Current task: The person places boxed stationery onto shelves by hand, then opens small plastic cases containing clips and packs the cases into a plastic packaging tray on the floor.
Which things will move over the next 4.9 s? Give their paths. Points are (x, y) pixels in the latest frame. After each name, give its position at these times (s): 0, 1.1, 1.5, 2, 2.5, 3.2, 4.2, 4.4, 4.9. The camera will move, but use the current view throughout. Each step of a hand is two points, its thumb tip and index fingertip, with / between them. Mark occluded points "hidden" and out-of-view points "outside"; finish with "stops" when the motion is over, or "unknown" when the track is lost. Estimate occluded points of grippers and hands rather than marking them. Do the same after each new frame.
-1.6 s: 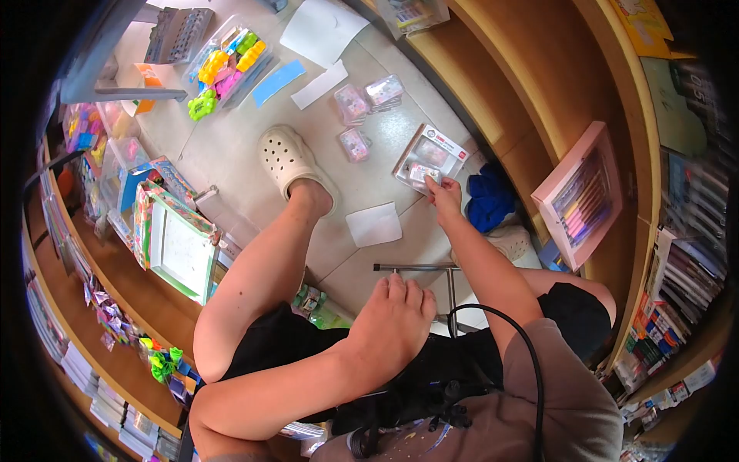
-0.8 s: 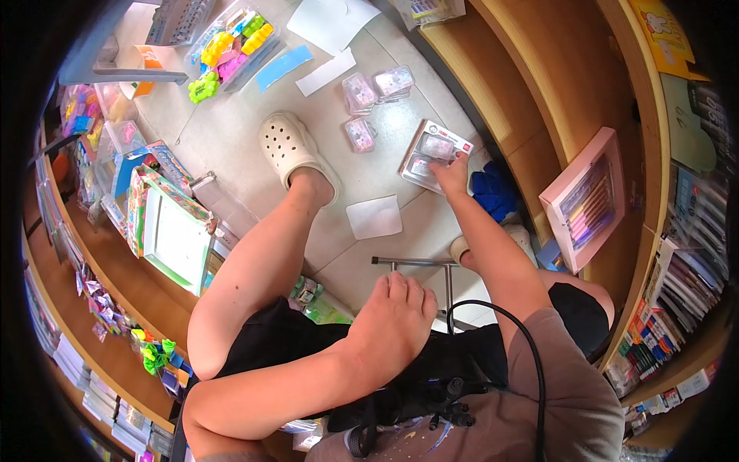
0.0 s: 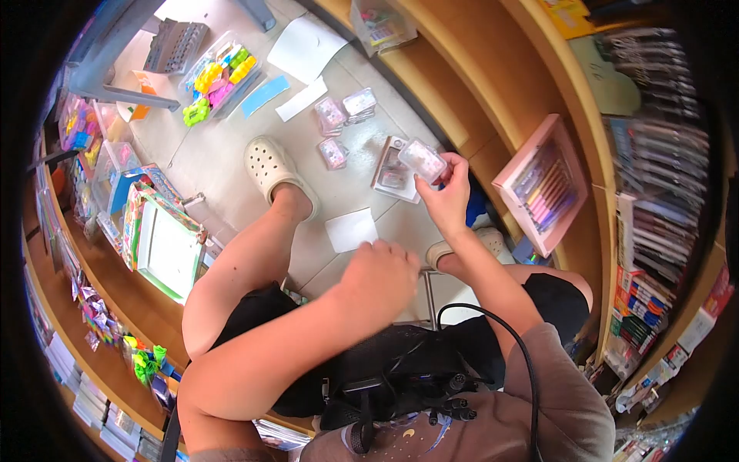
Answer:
small clear plastic clip case: (423, 161) (483, 231) (483, 240) (481, 242) (481, 239) (486, 241) (497, 218) (497, 221) (520, 241)
left hand: (404, 289)/(397, 261) (474, 214)/(474, 210) (483, 220)/(482, 219) (487, 217)/(483, 223) (486, 215)/(485, 220) (498, 226)/(495, 227) (499, 220)/(489, 205) (500, 227)/(495, 206) (511, 267)/(525, 211)
right hand: (418, 177)/(441, 158) (454, 257)/(493, 250) (451, 262)/(481, 259) (448, 264)/(476, 262) (449, 264)/(475, 262) (449, 262)/(476, 260) (501, 236)/(505, 221) (500, 240)/(503, 230) (555, 225)/(541, 228)

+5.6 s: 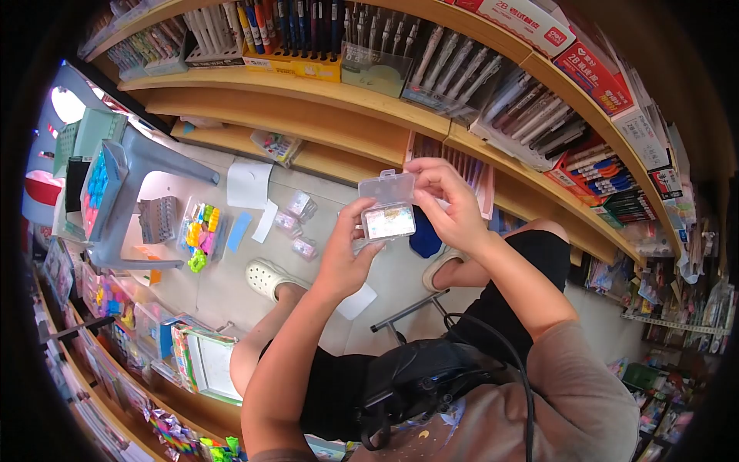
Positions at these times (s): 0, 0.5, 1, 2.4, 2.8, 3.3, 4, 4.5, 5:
small clear plastic clip case: (388, 210) (388, 210) (390, 213) (388, 207) (390, 209) (384, 207) (338, 217) (288, 223) (280, 210)
colorful printed label card: (389, 222) (389, 219) (392, 223) (407, 232) hidden hidden hidden (356, 195) (356, 195)
left hand: (380, 246)/(371, 201) (374, 242)/(370, 205) (377, 244)/(373, 208) (387, 244)/(370, 199) (389, 244)/(370, 199) (386, 244)/(366, 198) (341, 245)/(317, 207) (300, 248)/(273, 220) (294, 233)/(261, 210)
right hand: (413, 200)/(417, 186) (406, 236)/(410, 205) (407, 232)/(411, 207) (421, 195)/(419, 193) (421, 194)/(417, 193) (413, 216)/(409, 210) (391, 207)/(386, 202) (369, 216)/(370, 213) (343, 213)/(353, 204)

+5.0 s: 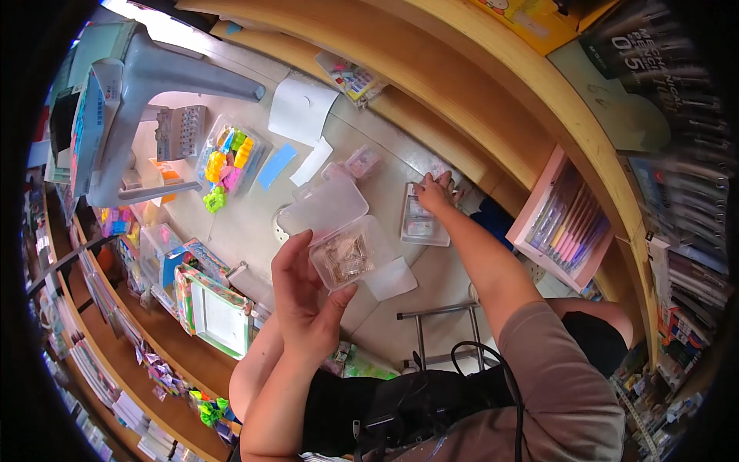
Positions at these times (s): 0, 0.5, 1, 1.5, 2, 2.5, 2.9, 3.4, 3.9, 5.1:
small clear plastic clip case: (341, 240) (358, 238) (425, 265) (487, 273) (534, 264) (543, 261) (531, 252) (519, 266) (537, 277) (549, 287)
colorful printed label card: (438, 169) (446, 184) (462, 258) (541, 261) (582, 260) (606, 287) (594, 276) (565, 286) (554, 241) (551, 244)
left hand: (356, 288)/(306, 233) (370, 285)/(328, 228) (414, 310)/(389, 252) (462, 310)/(463, 258) (502, 306)/(516, 251) (515, 302)/(529, 250) (502, 297)/(514, 240) (498, 303)/(504, 251) (505, 311)/(518, 264) (521, 323)/(533, 272)
right hand: (415, 186)/(429, 176) (419, 194)/(437, 183) (466, 266)/(474, 242) (557, 287)/(559, 262) (587, 289)/(611, 238) (609, 318)/(611, 333) (595, 309)/(598, 323) (585, 307)/(596, 310) (585, 259)/(574, 255) (572, 257)/(582, 263)

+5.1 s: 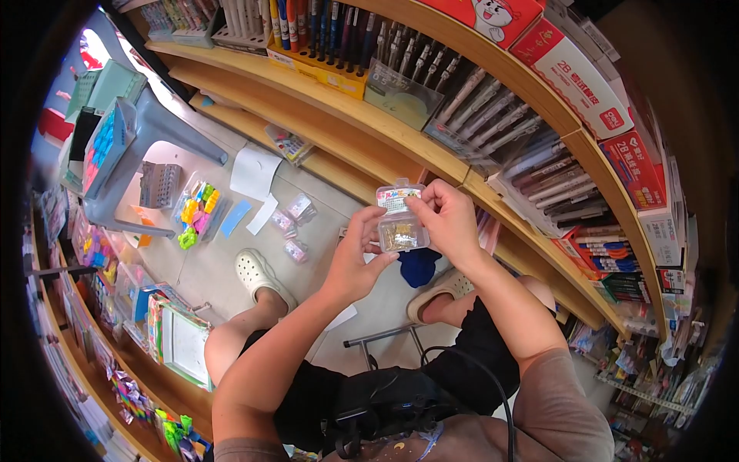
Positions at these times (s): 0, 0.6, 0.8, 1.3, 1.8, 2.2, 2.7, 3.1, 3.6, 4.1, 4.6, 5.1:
small clear plastic clip case: (402, 224) (399, 227) (399, 229) (390, 225) (383, 219) (381, 218) (383, 222) (384, 225) (372, 256) (381, 261) (368, 248) (366, 248)
colorful printed label card: (400, 201) (396, 206) (393, 208) (388, 213) (383, 218) (381, 217) (383, 221) (384, 224) (372, 255) hidden hidden hidden
left hand: (394, 257)/(382, 212) (390, 260)/(372, 212) (390, 261)/(370, 211) (380, 250)/(368, 209) (376, 243)/(364, 220) (376, 244)/(363, 213) (374, 243)/(363, 207) (373, 244)/(363, 208) (368, 270)/(359, 248) (362, 346)/(357, 325) (353, 342)/(351, 314) (355, 341)/(353, 314)
right hand: (412, 201)/(423, 205) (404, 206)/(410, 197) (402, 206)/(408, 198) (402, 222)/(403, 206) (392, 229)/(397, 202) (387, 235)/(393, 196) (387, 246)/(395, 197) (386, 247)/(397, 203) (376, 274)/(379, 244) (381, 274)/(389, 256) (370, 259)/(377, 244) (372, 259)/(375, 240)

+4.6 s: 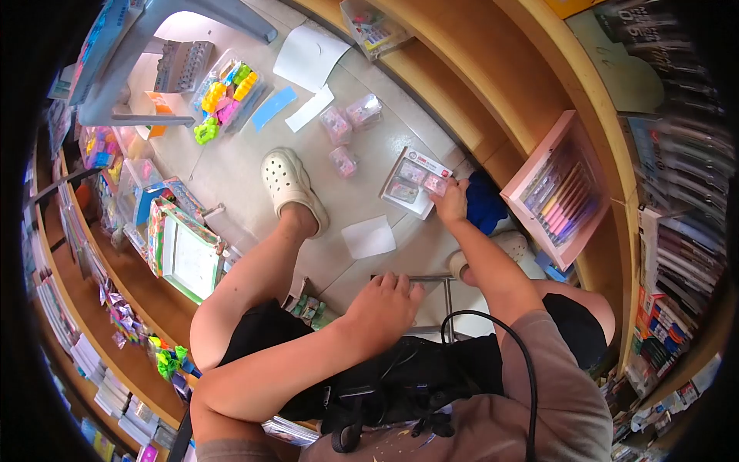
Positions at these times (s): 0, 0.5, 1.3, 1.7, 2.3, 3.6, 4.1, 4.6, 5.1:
small clear plastic clip case: (435, 184) (433, 183) (430, 191) (430, 200) (393, 238) (408, 287) (406, 295) stops
small clear plastic clip case: (403, 192) (403, 192) (403, 192) (403, 192) (403, 192) (399, 210) (395, 238) stops
right hand: (433, 197)/(447, 182) (436, 197)/(446, 177) (427, 205)/(444, 194) (424, 214)/(442, 203) (388, 245)/(390, 225) (408, 203)/(410, 216) (404, 239)/(411, 229) (418, 207)/(425, 201) (403, 190)/(412, 178)

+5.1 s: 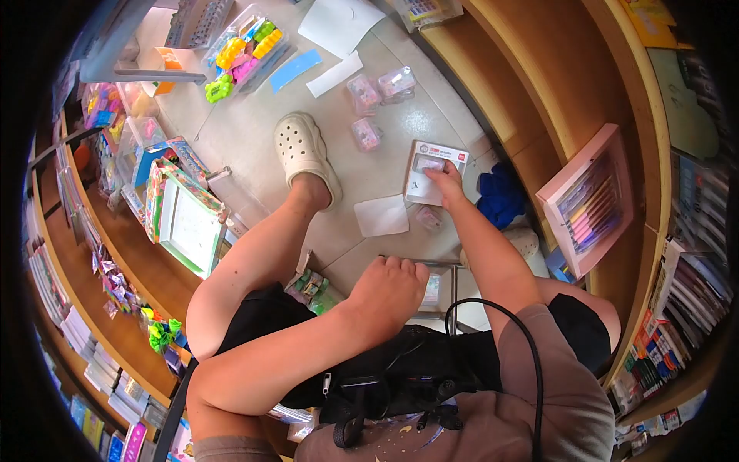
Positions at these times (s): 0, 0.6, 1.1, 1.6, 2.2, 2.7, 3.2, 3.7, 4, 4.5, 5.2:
small clear plastic clip case: (428, 218) (428, 218) (428, 218) hidden hidden hidden (450, 241) (457, 218) (462, 219) (431, 206) (428, 210)
small clear plastic clip case: (430, 165) (428, 185) (419, 187) (413, 206) stops
white packaging tray with red logo: (435, 173) (432, 181) (425, 182) (420, 194) stops
right hand: (425, 171)/(434, 161) (431, 183)/(435, 181) (422, 181)/(427, 180) (414, 206)/(424, 194) (412, 216)/(418, 201) (418, 213)/(414, 196) (442, 243)/(455, 223) (437, 240)/(451, 220) (450, 225)/(471, 218) (429, 209)/(451, 200) (433, 226)/(443, 189)

